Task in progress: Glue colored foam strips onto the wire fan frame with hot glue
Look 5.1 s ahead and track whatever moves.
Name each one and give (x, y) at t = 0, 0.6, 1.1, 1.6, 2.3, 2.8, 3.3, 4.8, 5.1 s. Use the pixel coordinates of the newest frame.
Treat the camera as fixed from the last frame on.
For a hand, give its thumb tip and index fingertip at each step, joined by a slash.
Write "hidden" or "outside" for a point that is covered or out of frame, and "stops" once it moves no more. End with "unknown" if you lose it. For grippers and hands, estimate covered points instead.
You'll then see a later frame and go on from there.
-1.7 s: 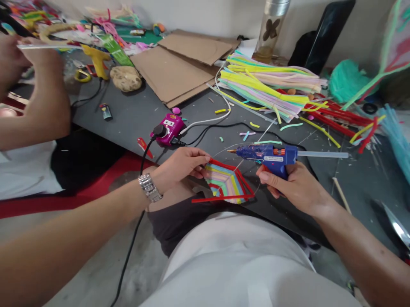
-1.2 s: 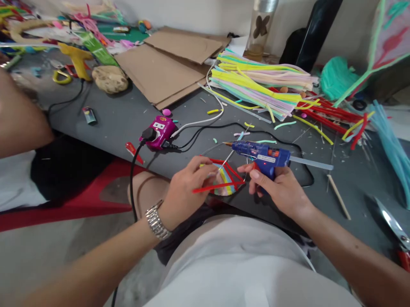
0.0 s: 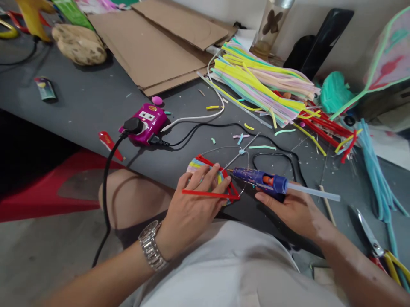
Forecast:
blue hot glue gun: (261, 180) (254, 184) (251, 189) (251, 190) (251, 191) (252, 191) (252, 192) (254, 192) (259, 188)
left hand: (224, 197)/(229, 179) (223, 195)/(229, 178) (222, 195)/(226, 180) (220, 189)/(224, 175) (220, 190)/(223, 174) stops
right hand: (255, 194)/(254, 185) (252, 194)/(261, 198) (252, 194)/(255, 196) (253, 192)/(255, 196) (258, 192)/(259, 199) (256, 192)/(258, 200) (255, 193)/(257, 200) (257, 194)/(259, 199) (255, 194)/(256, 190)

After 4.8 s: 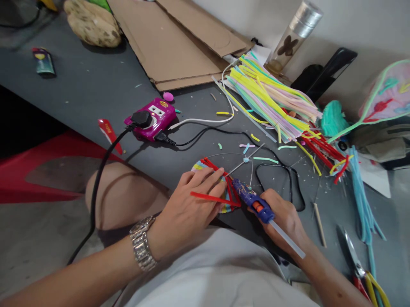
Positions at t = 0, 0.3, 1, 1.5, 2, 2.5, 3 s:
blue hot glue gun: (254, 203) (260, 200) (266, 178) (263, 179) (264, 179) (290, 188) (267, 185)
left hand: (221, 198)/(228, 182) (220, 198)/(228, 180) (238, 220)/(242, 210) (233, 217)/(236, 217) (234, 215)/(241, 203) (232, 212)/(236, 205) (226, 214)/(233, 207)
right hand: (258, 206)/(259, 211) (256, 206)/(257, 202) (256, 190)/(249, 188) (255, 190)/(247, 187) (254, 191)/(248, 187) (276, 201)/(272, 204) (258, 196)/(248, 197)

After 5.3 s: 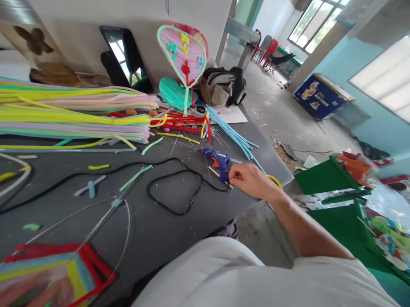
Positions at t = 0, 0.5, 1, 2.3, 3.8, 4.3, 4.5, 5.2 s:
blue hot glue gun: (220, 164) (213, 159) stops
wire fan frame with colored strips: hidden (69, 264) (50, 270) (68, 264) (63, 266) (65, 267) (62, 269) (57, 270)
small wooden stick: (218, 175) (214, 171) (187, 172) (18, 222) outside outside outside (1, 235)
right hand: (232, 179)/(230, 181) (219, 171)/(221, 174) (181, 162)/(186, 164) outside/(31, 227) outside outside outside outside

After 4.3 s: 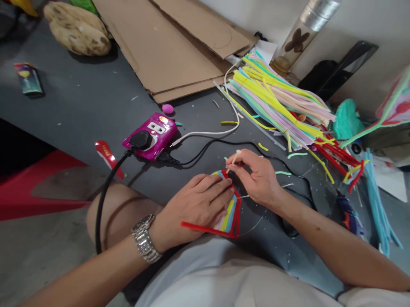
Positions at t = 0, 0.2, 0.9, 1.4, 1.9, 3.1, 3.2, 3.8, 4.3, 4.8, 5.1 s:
small wooden stick: (233, 162) (234, 163) (238, 166) (239, 167) (248, 166) (238, 171) (237, 170) (261, 213) (257, 217) (260, 217) (265, 211)
left hand: (226, 208)/(235, 193) (227, 208)/(235, 193) (227, 208)/(235, 193) (226, 208)/(234, 193) (226, 207)/(235, 194) (226, 208)/(235, 191) (226, 207)/(234, 192) (223, 208)/(230, 201) (225, 210)/(233, 202) stops
right hand: (232, 165)/(230, 170) (232, 165)/(230, 173) (234, 168)/(231, 172) (233, 169)/(233, 175) (242, 167)/(240, 170) (231, 172)/(230, 179) (230, 169)/(229, 178) (253, 212)/(250, 213) (251, 214)/(245, 216) (252, 213)/(247, 214) (257, 208)/(253, 209)

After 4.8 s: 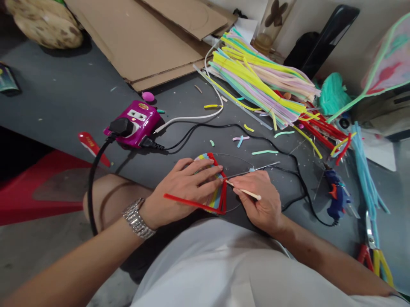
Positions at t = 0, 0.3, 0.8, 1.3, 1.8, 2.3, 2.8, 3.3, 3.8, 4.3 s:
small wooden stick: (244, 190) (248, 184) (246, 186) (244, 189) (244, 188) (247, 187) (248, 188) (257, 213) (245, 227) (249, 225)
left hand: (213, 190)/(221, 183) (211, 189)/(223, 183) (210, 188)/(222, 182) (211, 189)/(222, 183) (230, 214)/(227, 211) (216, 215)/(220, 220) (213, 216)/(217, 224) (213, 217)/(219, 225) stops
right hand: (237, 188)/(232, 189) (242, 183)/(236, 183) (240, 183)/(234, 187) (241, 183)/(233, 189) (238, 182)/(233, 187) (239, 181)/(234, 186) (239, 182)/(234, 187) (244, 207)/(239, 211) (235, 221)/(229, 223) (238, 219)/(233, 223)

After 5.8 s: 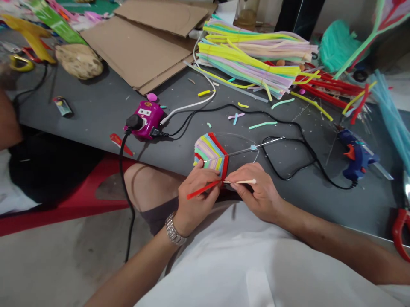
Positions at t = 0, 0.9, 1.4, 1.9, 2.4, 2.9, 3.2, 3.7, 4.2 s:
blue hot glue gun: (354, 153) (354, 153) (354, 153) (354, 153) (364, 146) (293, 152) (260, 165) (261, 162) (259, 157)
small wooden stick: (241, 182) (248, 181) (273, 170) (296, 158) stops
left hand: (217, 182)/(221, 185) (220, 184)/(224, 185) (221, 184)/(224, 183) (222, 185)/(225, 184) (219, 184)/(223, 186) (217, 186)/(220, 188) (220, 187)/(221, 188) (226, 187)/(224, 184) (219, 184)/(219, 186)
right hand: (236, 184)/(230, 187) (241, 182)/(235, 183) (280, 170)/(268, 169) (339, 166)/(328, 153) (372, 162)/(371, 162) (291, 165)/(288, 177) (257, 180)/(265, 188) (256, 181)/(266, 184) (253, 174)/(261, 181)

